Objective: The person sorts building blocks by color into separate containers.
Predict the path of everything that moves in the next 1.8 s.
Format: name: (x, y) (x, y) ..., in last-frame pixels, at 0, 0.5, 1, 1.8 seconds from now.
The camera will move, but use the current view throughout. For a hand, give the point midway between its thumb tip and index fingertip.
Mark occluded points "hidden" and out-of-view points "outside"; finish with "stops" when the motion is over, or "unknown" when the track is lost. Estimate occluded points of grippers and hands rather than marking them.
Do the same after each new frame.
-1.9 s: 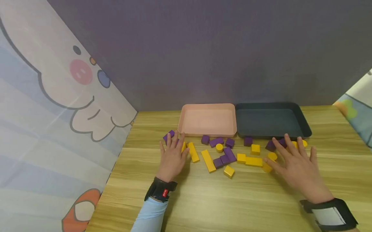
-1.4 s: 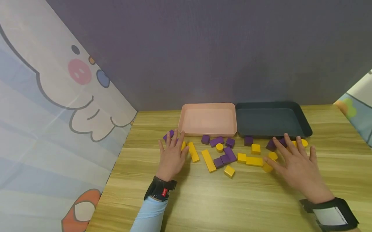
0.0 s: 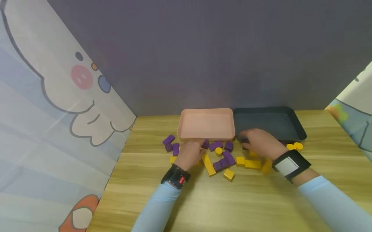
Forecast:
right hand: (242, 142) (234, 138) (235, 142) (228, 143)

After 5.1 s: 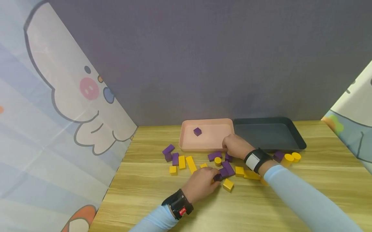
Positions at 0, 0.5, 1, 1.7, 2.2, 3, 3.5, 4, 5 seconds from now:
purple cube block: (217, 177) (217, 177) (217, 173) (207, 133) (208, 127) (211, 128) stops
left hand: (220, 185) (221, 183) (220, 178) (211, 136) (210, 129) (213, 130) (211, 131) (202, 131) (166, 146)

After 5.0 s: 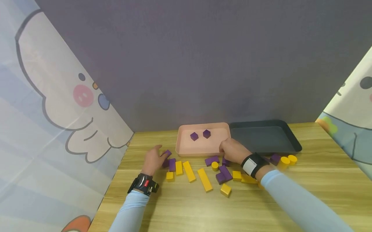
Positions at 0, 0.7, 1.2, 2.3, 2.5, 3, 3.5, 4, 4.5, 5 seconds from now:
purple rectangular block: (166, 154) (166, 154) (166, 154) (173, 139) (181, 134) (203, 126) (219, 129) (219, 135) stops
left hand: (163, 152) (167, 157) (165, 158) (172, 141) (181, 136) (203, 128) (220, 132) (221, 136) (218, 137) (213, 137)

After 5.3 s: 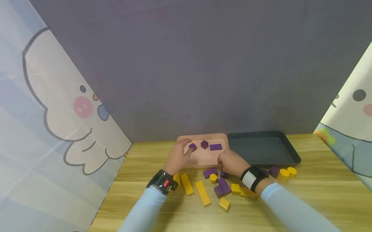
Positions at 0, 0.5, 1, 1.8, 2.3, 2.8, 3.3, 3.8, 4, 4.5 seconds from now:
purple cube block: (161, 177) (161, 177) hidden hidden (166, 162) (183, 152) (193, 149) (200, 149) (202, 150) (204, 150)
left hand: (191, 147) (162, 162) (163, 173) (163, 177) (171, 164) (186, 153) (196, 151) (202, 151) (203, 152) (207, 151)

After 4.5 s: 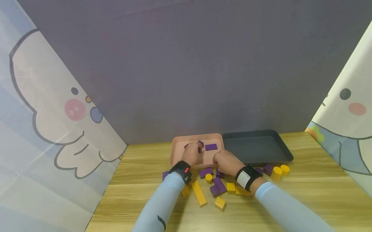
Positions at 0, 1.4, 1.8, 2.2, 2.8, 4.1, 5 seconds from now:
purple rectangular block: (165, 175) (165, 175) (166, 177) (165, 177) (164, 177) (167, 154) (187, 154)
left hand: (202, 151) (164, 173) (166, 180) (166, 180) (164, 180) (168, 155) (189, 156)

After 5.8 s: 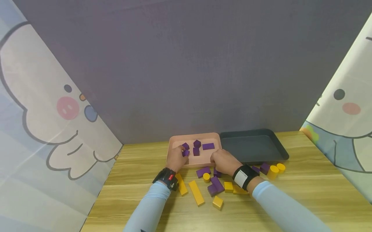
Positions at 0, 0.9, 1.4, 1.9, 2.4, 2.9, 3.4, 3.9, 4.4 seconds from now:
purple rectangular block: (203, 171) (203, 171) (203, 171) (204, 172) (204, 172) (200, 173) (195, 172) (195, 157) (202, 147)
left hand: (186, 156) (192, 162) (203, 175) (205, 179) (204, 179) (201, 180) (195, 178) (194, 162) (202, 153)

